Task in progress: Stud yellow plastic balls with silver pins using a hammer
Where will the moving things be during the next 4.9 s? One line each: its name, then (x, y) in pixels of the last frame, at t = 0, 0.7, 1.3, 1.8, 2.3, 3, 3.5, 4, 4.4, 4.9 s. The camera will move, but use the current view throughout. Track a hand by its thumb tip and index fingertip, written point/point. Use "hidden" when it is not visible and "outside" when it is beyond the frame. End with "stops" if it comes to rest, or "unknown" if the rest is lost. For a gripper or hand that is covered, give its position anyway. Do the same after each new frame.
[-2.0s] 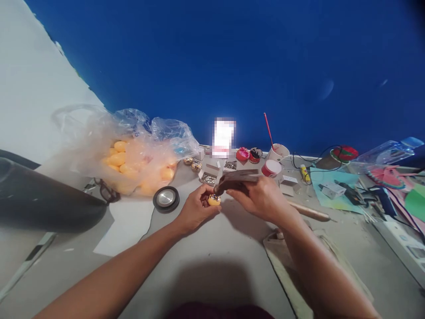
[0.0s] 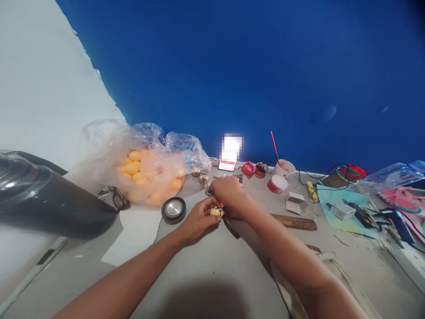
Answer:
yellow ball studded with silver pins: (216, 212) (213, 209) (209, 211) (206, 209) (212, 204) (217, 203) stops
left hand: (224, 219)/(221, 210) (220, 214)/(219, 208) (221, 210)/(218, 212) (220, 206)/(216, 209) (214, 201)/(218, 196) (218, 206)/(221, 195) (218, 205)/(219, 194) (222, 207)/(219, 196) stops
right hand: (217, 191)/(216, 191) (219, 187)/(219, 194) (224, 212)/(223, 218) (218, 211)/(216, 209) (225, 201)/(224, 202) (227, 202)/(228, 203) (229, 201)/(230, 202) (224, 204)/(226, 205) stops

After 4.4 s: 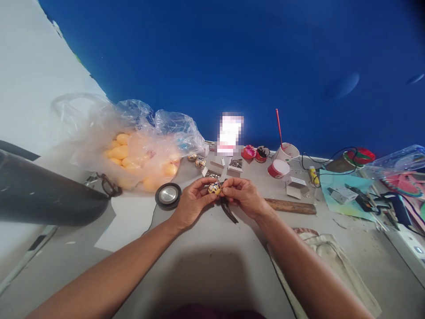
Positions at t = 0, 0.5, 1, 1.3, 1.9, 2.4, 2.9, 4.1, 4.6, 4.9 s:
left hand: (220, 195)/(216, 182) (220, 197)/(214, 183) (222, 198)/(213, 185) (222, 198)/(214, 186) (222, 199)/(213, 186) (222, 199)/(213, 187) (222, 200)/(212, 188) (210, 185)/(216, 179) (215, 190)/(220, 183) (214, 192)/(221, 184)
right hand: (221, 189)/(223, 191) (219, 192)/(222, 192) (218, 192)/(221, 194) (218, 193)/(221, 194) (218, 193)/(221, 195) (218, 195)/(221, 196) (218, 196)/(221, 197) (215, 193)/(219, 186) (213, 195)/(214, 188) (213, 195)/(213, 189)

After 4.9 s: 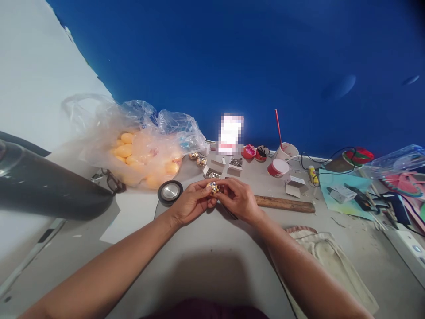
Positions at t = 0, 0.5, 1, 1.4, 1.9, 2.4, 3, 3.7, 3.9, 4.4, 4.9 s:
claw hammer with wooden handle: (267, 202) (267, 202) (262, 201) (249, 188) (242, 183) (251, 180) (251, 181) (248, 181) (253, 175) (251, 182) (252, 178)
left hand: (215, 189)/(221, 182) (216, 187)/(221, 181) (216, 191)/(215, 175) (216, 192)/(214, 178) (220, 194)/(215, 182) (221, 195)/(218, 183) (221, 196)/(218, 188) (221, 199)/(221, 188) (221, 200)/(221, 187) (222, 200)/(219, 184) (224, 198)/(221, 185)
right hand: (214, 192)/(213, 186) (218, 192)/(216, 187) (238, 201)/(237, 197) (237, 193)/(231, 186) (230, 189)/(226, 183) (232, 188)/(225, 179) (231, 189)/(225, 180) (236, 185)/(232, 181) (236, 184)/(232, 178) stops

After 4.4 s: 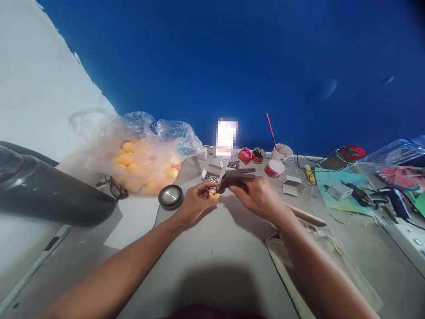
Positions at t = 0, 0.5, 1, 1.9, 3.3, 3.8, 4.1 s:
claw hammer with wooden handle: (244, 181) (246, 176) (244, 178) (244, 180) (281, 198) (278, 204) (278, 204)
left hand: (220, 201)/(218, 186) (222, 198)/(219, 186) (222, 201)/(219, 192) (221, 202)/(221, 193) (220, 198)/(220, 193) (216, 205)/(220, 200) (215, 206)/(220, 202)
right hand: (234, 184)/(230, 180) (234, 184)/(229, 179) (231, 187)/(224, 180) (230, 189)/(224, 181) (253, 200)/(246, 195) (245, 184)/(244, 185) (221, 171)/(220, 175)

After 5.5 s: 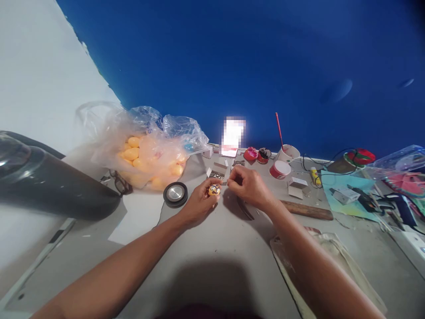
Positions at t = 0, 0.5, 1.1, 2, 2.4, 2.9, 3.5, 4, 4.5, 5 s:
right hand: (232, 183)/(232, 185) (228, 188)/(230, 186) (223, 190)/(223, 190) (224, 191)/(224, 193) (224, 192)/(224, 193) (223, 191)/(224, 193) (223, 192)/(224, 194) (225, 191)/(226, 192) (230, 185)/(232, 189) (252, 201)/(252, 199)

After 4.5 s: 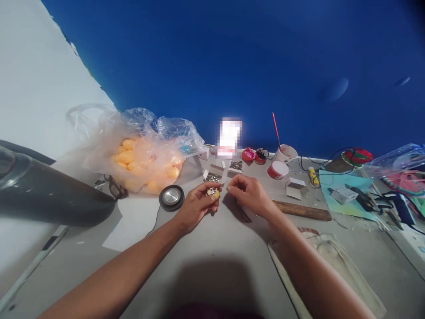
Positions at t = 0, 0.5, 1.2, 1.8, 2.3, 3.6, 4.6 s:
claw hammer with wooden handle: (280, 207) (281, 205) (255, 201) (259, 202) (251, 202) (266, 198) (273, 202)
left hand: (218, 196)/(220, 186) (219, 200)/(219, 194) (226, 205)/(224, 191) (224, 207)/(226, 194) (224, 208)/(227, 195) (227, 206)/(225, 193) (222, 199)/(222, 185)
right hand: (227, 187)/(229, 191) (250, 202)/(250, 200) (241, 204)/(238, 199) (242, 204)/(237, 197) (242, 206)/(236, 200) (254, 196)/(252, 191) (247, 199)/(244, 195)

